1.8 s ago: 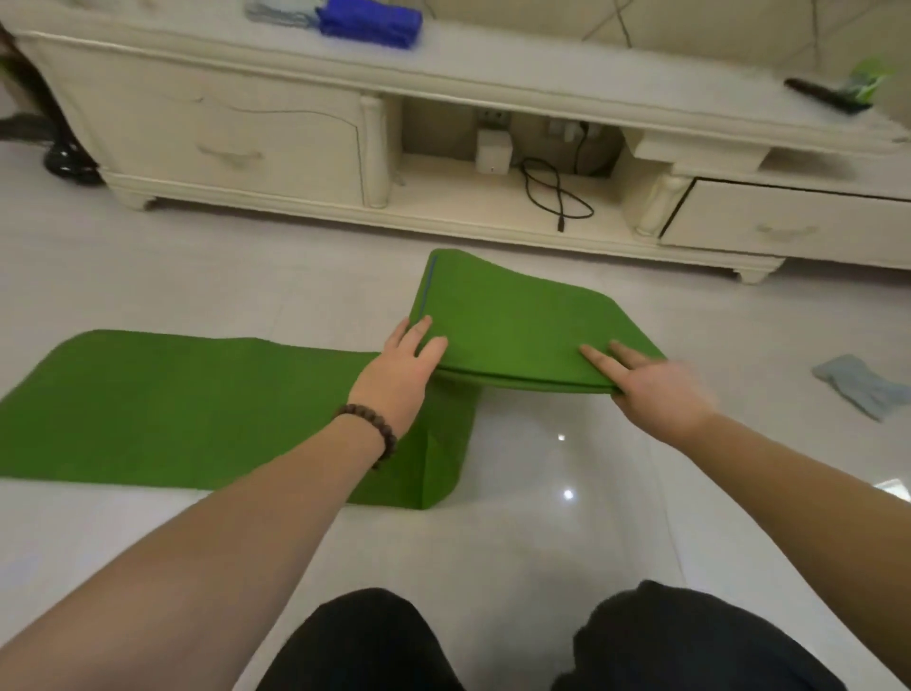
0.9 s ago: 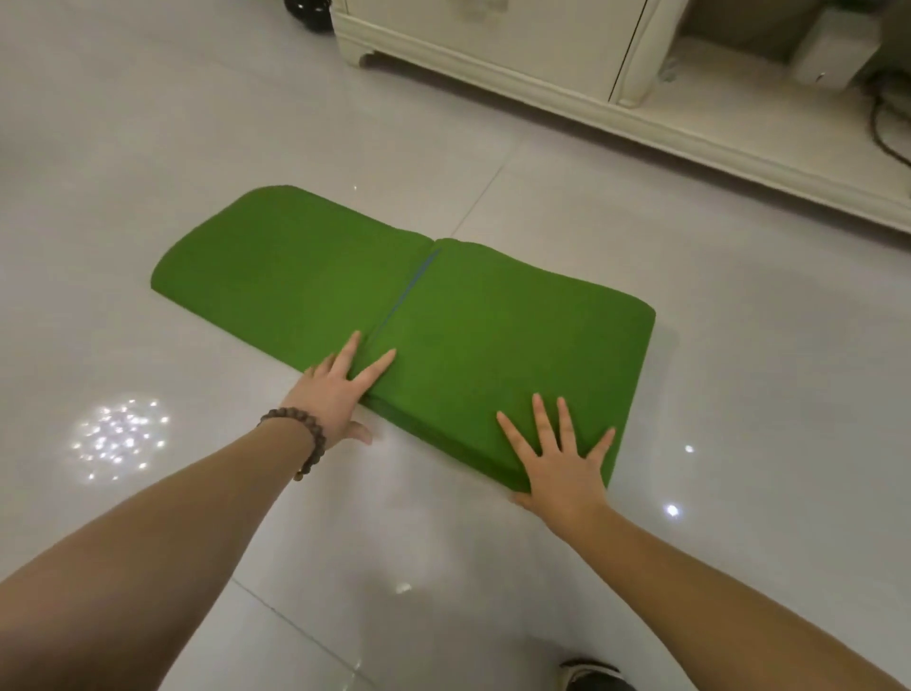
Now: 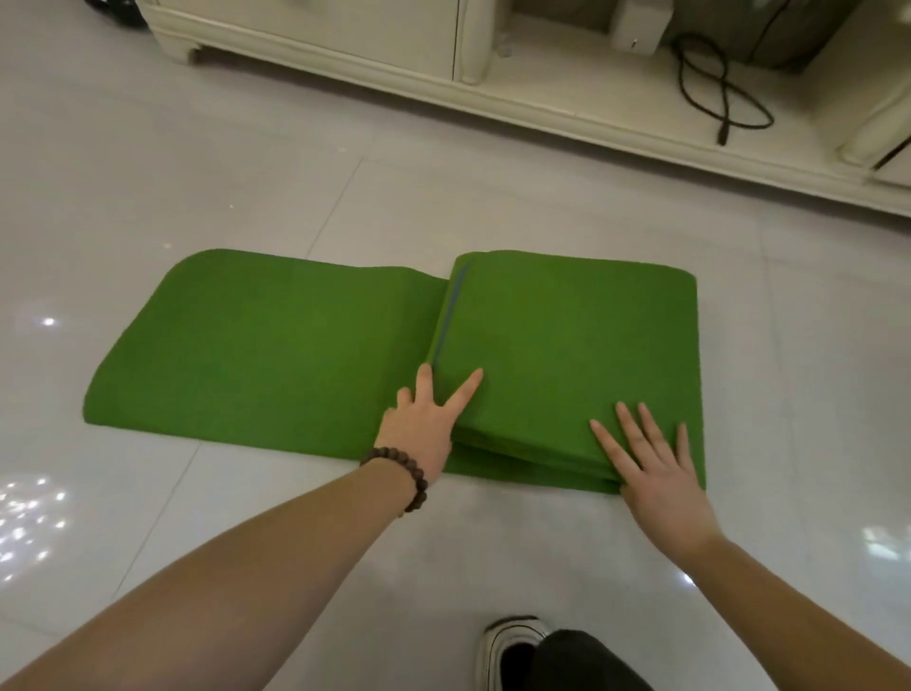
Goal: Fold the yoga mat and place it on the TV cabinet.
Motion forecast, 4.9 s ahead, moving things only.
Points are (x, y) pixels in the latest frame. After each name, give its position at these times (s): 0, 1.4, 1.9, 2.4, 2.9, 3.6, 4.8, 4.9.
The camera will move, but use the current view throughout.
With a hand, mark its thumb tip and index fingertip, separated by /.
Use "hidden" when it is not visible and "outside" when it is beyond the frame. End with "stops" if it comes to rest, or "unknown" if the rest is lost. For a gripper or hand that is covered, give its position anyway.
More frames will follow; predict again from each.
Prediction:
green yoga mat: (420, 363) (407, 370) (448, 301) (609, 279) (580, 329) (602, 250) (552, 372) (554, 372)
left hand: (445, 428)/(477, 364) (410, 452)/(442, 388) (376, 317)/(377, 278) (515, 252)/(548, 34) (521, 286)/(504, 204) (489, 265)/(503, 194) (487, 472)/(475, 386) (486, 471)/(474, 388)
right hand: (635, 498)/(597, 415) (522, 496)/(525, 409) (561, 372)/(545, 294) (638, 199)/(580, 125) (653, 310)/(638, 202) (699, 281)/(705, 211) (640, 452)/(660, 396) (649, 447)/(669, 393)

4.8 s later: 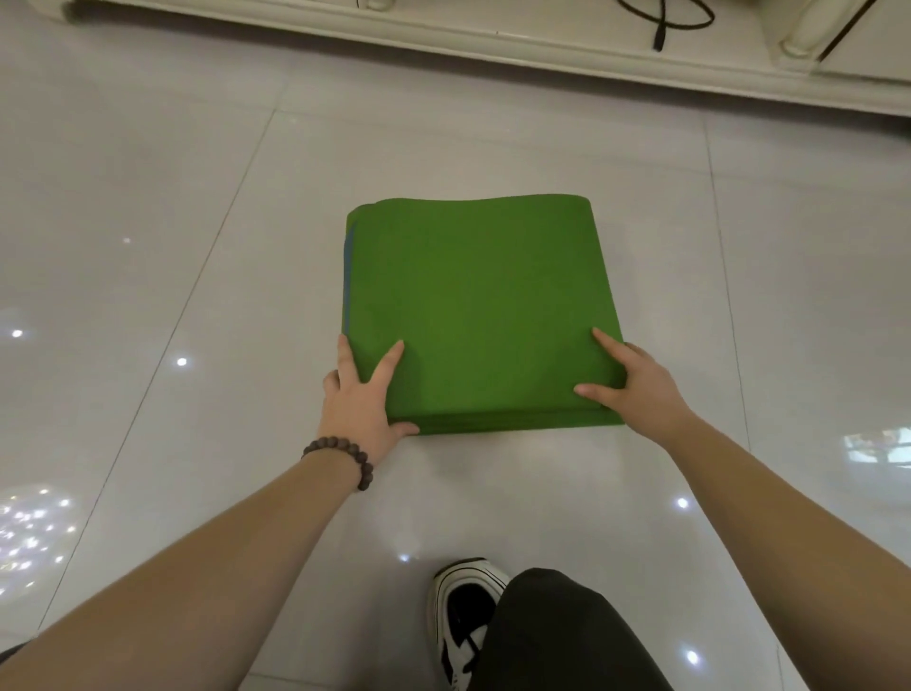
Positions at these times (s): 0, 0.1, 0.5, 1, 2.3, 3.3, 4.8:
left hand: (422, 424)/(400, 338) (419, 423)/(398, 340) (427, 394)/(380, 347) (447, 372)/(423, 320) (412, 328)/(371, 281) unknown
right hand: (574, 384)/(594, 325) (582, 379)/(602, 321) (565, 378)/(580, 326) (455, 299)/(451, 262) (558, 326)/(600, 285) unknown

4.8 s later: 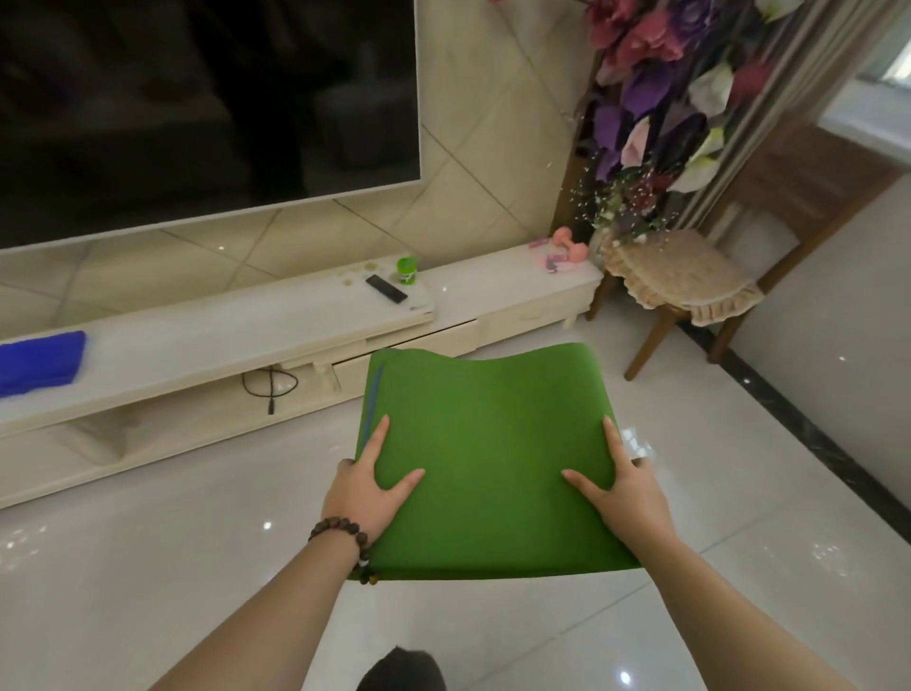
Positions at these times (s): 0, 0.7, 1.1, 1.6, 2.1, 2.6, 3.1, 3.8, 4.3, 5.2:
green yoga mat: (491, 467) (547, 308) (553, 264) (553, 235) (507, 256) (485, 275) stops
left hand: (425, 463)/(385, 409) (508, 302)/(476, 276) (521, 256)/(490, 238) (532, 235)/(502, 224) (492, 260)/(466, 250) (490, 293)/(455, 273) (494, 293)/(457, 279) (492, 295)/(453, 279) (492, 299)/(459, 283) (486, 286)/(462, 289)
right hand: (562, 465)/(607, 413) (595, 299)/(619, 270) (595, 251)/(612, 225) (584, 221)/(589, 201) (533, 245)/(537, 230) (514, 276)/(522, 259) (451, 263)/(444, 250) (489, 258)/(490, 246) (507, 278)/(510, 267) (515, 277)/(513, 264)

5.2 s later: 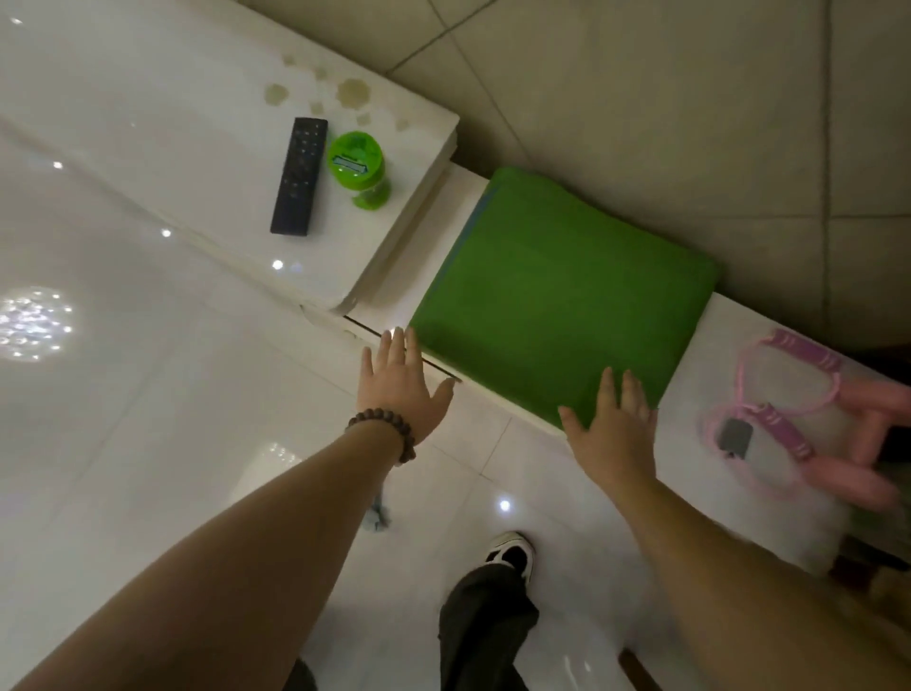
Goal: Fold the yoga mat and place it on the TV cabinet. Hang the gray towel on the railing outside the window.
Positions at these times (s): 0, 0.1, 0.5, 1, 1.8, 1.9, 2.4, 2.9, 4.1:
small gray towel: (376, 513) (376, 513) (376, 513) (376, 513) (330, 493) (313, 480) outside hidden hidden
left hand: (451, 371)/(408, 320) (400, 397)/(359, 348) (131, 541)/(120, 483) (97, 585)/(97, 528) (233, 487)/(230, 454) (215, 491)/(211, 457) outside unknown
right hand: (563, 405)/(614, 366) (531, 422)/(571, 379) (296, 564)/(335, 515) (220, 617)/(258, 574) (330, 479)/(338, 480) (316, 485)/(321, 489) outside unknown

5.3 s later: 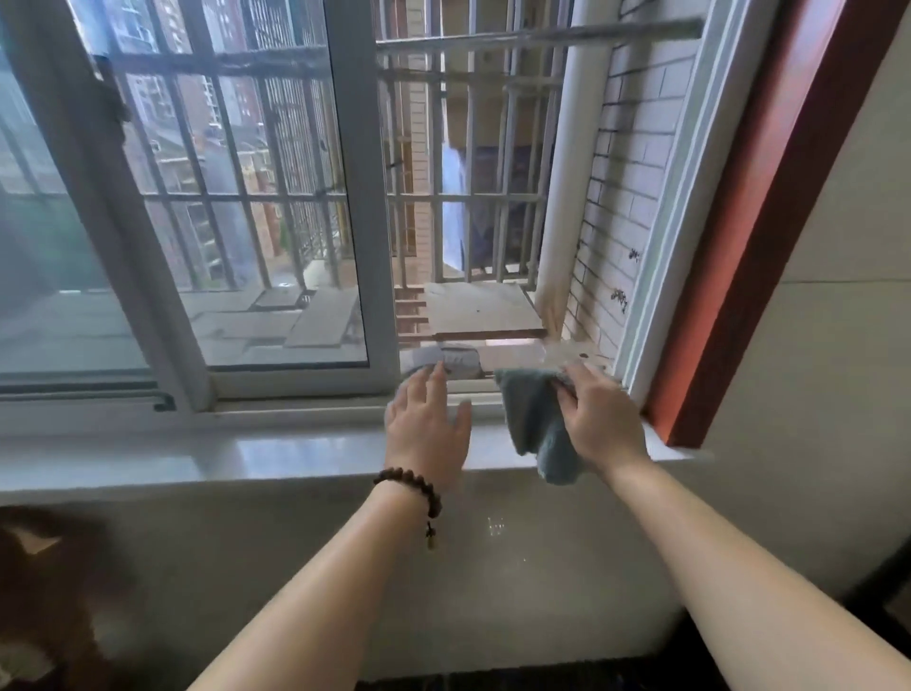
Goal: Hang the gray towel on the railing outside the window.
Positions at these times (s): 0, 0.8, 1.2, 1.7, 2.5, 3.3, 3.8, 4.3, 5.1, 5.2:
small gray towel: (538, 422) (555, 195) (555, 163) (529, 159) (530, 199) (536, 152) (567, 47) (562, 73) (554, 67) (549, 68)
left hand: (465, 398)/(439, 358) (519, 183)/(506, 162) (544, 146)/(539, 136) (542, 112)/(530, 120) (534, 132)/(533, 131) (493, 48)/(495, 50) outside (512, 15)/(507, 18) (485, 11)/(492, 20) (503, 10)/(512, 13)
right hand: (559, 383)/(557, 379) (576, 158)/(576, 163) (575, 121)/(569, 124) (523, 155)/(537, 131) (547, 121)/(545, 121) (611, 69)/(609, 72) outside outside outside (621, 3)/(605, 3)

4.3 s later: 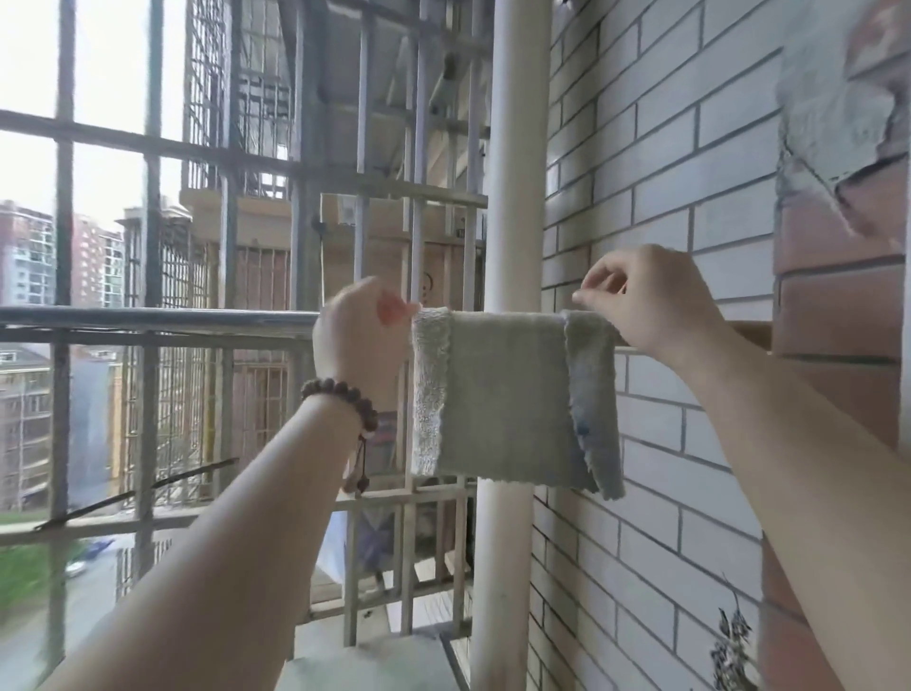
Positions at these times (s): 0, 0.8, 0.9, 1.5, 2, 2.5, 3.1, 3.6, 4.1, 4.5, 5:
small gray towel: (515, 396) (494, 379) (485, 381) (499, 381) (499, 384) (494, 384) (495, 382) (496, 381) (498, 388) (493, 380) (491, 378)
left hand: (412, 301)/(404, 305) (363, 290)/(377, 302) (396, 292)/(412, 296) (413, 297)/(418, 310) (403, 300)/(409, 302) (348, 323)/(340, 322) (371, 407)/(373, 413) (370, 399)/(381, 405) (378, 339)/(380, 348) (381, 391)/(381, 398) (370, 408)/(371, 416)
right hand: (573, 289)/(586, 287) (611, 286)/(599, 289) (601, 299)/(570, 295) (604, 321)/(589, 320) (584, 316)/(575, 308) (598, 270)/(595, 269) (608, 438)/(623, 461) (594, 402)/(590, 401) (613, 343)/(605, 347) (598, 402)/(592, 410) (595, 421)/(597, 432)

